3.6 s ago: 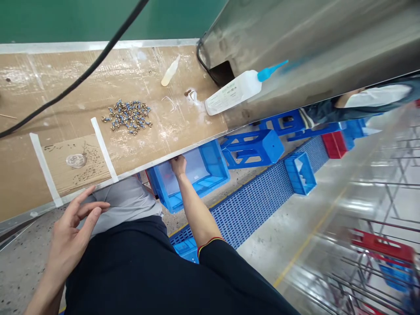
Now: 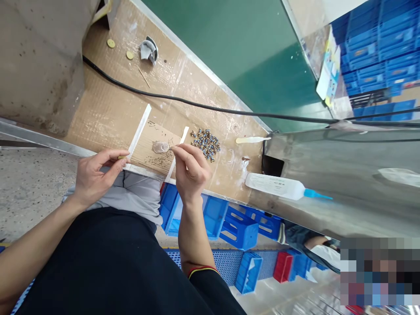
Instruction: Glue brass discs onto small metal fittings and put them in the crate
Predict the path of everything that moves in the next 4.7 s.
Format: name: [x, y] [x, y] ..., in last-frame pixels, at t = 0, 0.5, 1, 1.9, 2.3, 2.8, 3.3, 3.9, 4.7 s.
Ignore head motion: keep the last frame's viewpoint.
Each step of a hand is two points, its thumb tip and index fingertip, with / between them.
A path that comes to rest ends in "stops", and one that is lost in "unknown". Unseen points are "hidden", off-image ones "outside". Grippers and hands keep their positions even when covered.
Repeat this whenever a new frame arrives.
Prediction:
brass disc: [122, 157] [123, 158] [126, 159] [142, 175] [141, 177] [142, 177] [143, 177] hidden hidden
small metal fitting: [168, 148] [169, 149] [176, 145] [147, 176] [146, 176] [147, 177] [147, 179] [143, 178] [145, 186]
left hand: [126, 159]/[128, 154] [125, 159]/[128, 154] [130, 162]/[132, 152] [144, 179]/[152, 166] [143, 180]/[153, 166] [144, 180]/[154, 168] [144, 180]/[153, 168] [138, 182]/[152, 169] [139, 187]/[152, 181]
right hand: [178, 152]/[168, 149] [178, 150]/[170, 149] [184, 149]/[177, 146] [155, 178]/[148, 176] [155, 178]/[148, 177] [155, 177]/[150, 176] [156, 180]/[148, 178] [152, 187]/[142, 187] [148, 194]/[144, 195]

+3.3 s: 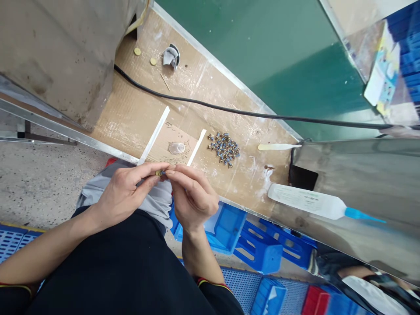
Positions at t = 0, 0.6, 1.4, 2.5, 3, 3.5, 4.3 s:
brass disc: [159, 173] hidden hidden [165, 181] [163, 180] [177, 186] [193, 192]
small metal fitting: [163, 174] [159, 174] [161, 181] [169, 188] [167, 189] [171, 181] [188, 189]
left hand: [160, 176]/[170, 166] [154, 178]/[169, 166] [155, 182]/[168, 177] [159, 183]/[162, 187] [159, 182]/[162, 187] [178, 188]/[172, 194] [192, 194]/[183, 197]
right hand: [172, 177]/[166, 173] [168, 184]/[160, 180] [163, 190]/[161, 189] [169, 182]/[169, 181] [170, 180]/[168, 181] [182, 182]/[177, 178] [194, 195]/[196, 189]

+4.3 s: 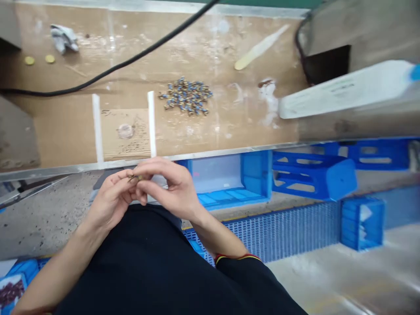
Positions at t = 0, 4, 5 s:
brass disc: hidden [67, 200] [87, 162]
small metal fitting: hidden [138, 135] [123, 135]
left hand: [142, 180]/[141, 186] [62, 195]/[71, 184] [89, 162]/[94, 153]
right hand: [138, 181]/[133, 176] [142, 134]/[139, 133] [131, 135]/[122, 136]

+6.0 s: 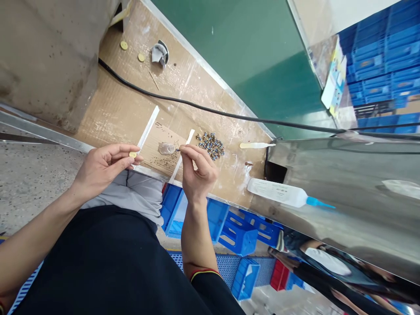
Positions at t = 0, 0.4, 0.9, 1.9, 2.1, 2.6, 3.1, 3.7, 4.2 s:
brass disc: [133, 155] [140, 161] [137, 165] [147, 175] [150, 173] [149, 175] [147, 177] [147, 179] [146, 181]
small metal fitting: [177, 150] [178, 159] [178, 167] [157, 176] [162, 174] [157, 177] [153, 178] stops
left hand: [138, 157]/[141, 148] [146, 165]/[147, 155] [141, 169]/[139, 170] [150, 175]/[148, 173] [150, 173]/[153, 168] [151, 177]/[158, 170] [148, 179]/[159, 173] [145, 180]/[159, 176] [147, 182]/[160, 180]
right hand: [185, 152]/[178, 150] [186, 162]/[182, 158] [182, 167]/[181, 166] [161, 175]/[158, 172] [167, 175]/[166, 171] [164, 180]/[160, 178] [160, 181]/[155, 179] [158, 185]/[151, 183] [160, 187]/[155, 185]

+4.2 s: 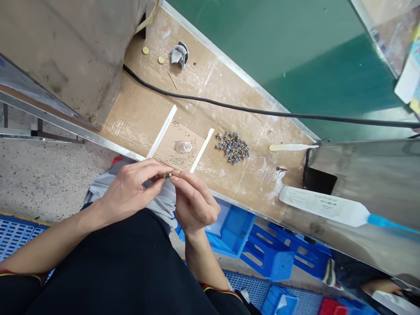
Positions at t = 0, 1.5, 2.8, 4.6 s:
brass disc: [162, 175] [168, 183] [171, 184] [229, 203]
small metal fitting: [168, 175] [170, 185] [174, 191] [227, 204]
left hand: [163, 177]/[176, 175] [162, 183]/[187, 169] [169, 186]/[183, 168] [186, 197]/[184, 181]
right hand: [175, 182]/[171, 178] [169, 196]/[168, 194] [175, 185]/[177, 183] [235, 197]/[229, 197]

